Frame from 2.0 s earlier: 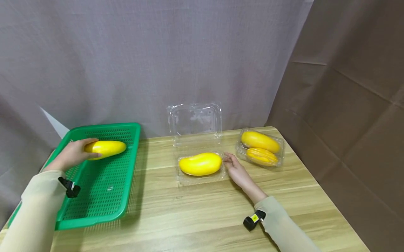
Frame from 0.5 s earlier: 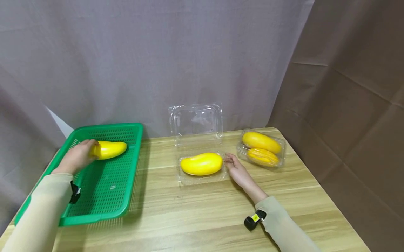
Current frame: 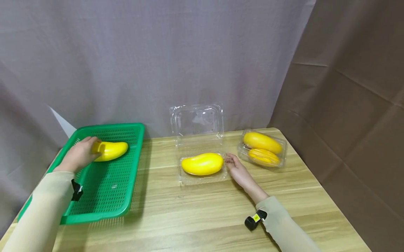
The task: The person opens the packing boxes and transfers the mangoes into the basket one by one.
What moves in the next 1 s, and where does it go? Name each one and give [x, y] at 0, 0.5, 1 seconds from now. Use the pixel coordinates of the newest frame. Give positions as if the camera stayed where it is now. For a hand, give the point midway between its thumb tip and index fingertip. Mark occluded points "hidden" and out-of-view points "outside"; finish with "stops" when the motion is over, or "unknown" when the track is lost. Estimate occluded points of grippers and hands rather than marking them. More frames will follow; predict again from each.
left hand: [110, 148] [109, 147] [131, 140]

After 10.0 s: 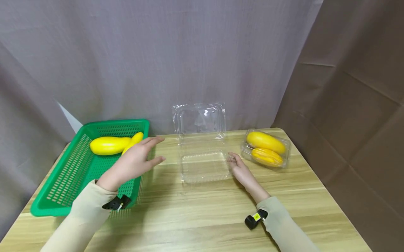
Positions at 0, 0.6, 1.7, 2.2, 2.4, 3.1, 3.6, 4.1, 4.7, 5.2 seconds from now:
large clear plastic clamshell box: [203, 150] [203, 151] [184, 150] [176, 146] stops
yellow mango: [266, 142] [266, 142] [266, 142] [266, 142] [266, 142] [266, 142] [266, 142] [266, 142] [266, 142] [258, 145]
left hand: [172, 148] [189, 166] [165, 168] [157, 169] [157, 171] [188, 190] [216, 189] [236, 167] [246, 145] [242, 154]
right hand: [236, 156] [236, 156] [217, 151] [208, 151] [209, 151] [220, 151] [255, 145] [298, 144] [296, 148] [288, 149]

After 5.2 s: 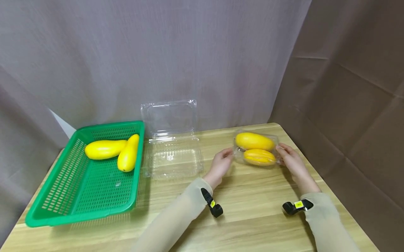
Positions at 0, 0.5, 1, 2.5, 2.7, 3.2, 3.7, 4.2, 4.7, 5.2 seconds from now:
small clear plastic clamshell box: [256, 148] [243, 154] [241, 154] stops
yellow mango: [255, 141] [240, 147] [238, 147] [234, 147] stops
left hand: [240, 151] [227, 161] [227, 165] [231, 168] stops
right hand: [285, 144] [270, 146] [268, 146] [264, 146] [249, 155] [230, 163] [230, 160] stops

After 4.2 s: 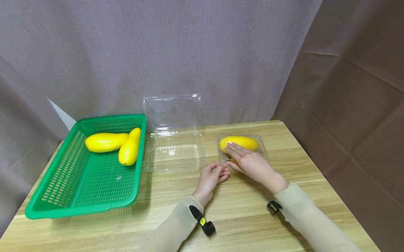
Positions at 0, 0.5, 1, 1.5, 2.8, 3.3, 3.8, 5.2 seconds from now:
right hand: [233, 156] [231, 155] [233, 155] [234, 156] [236, 151] [245, 151] [264, 153] [269, 119]

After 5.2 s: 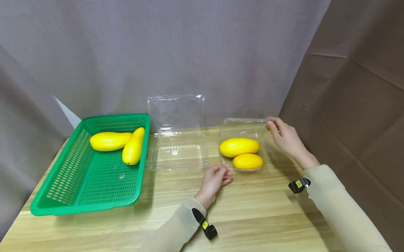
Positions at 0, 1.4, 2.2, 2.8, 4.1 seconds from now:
left hand: [236, 168] [235, 166] [250, 169] [243, 140] [243, 141]
right hand: [273, 121] [269, 137] [265, 147] stops

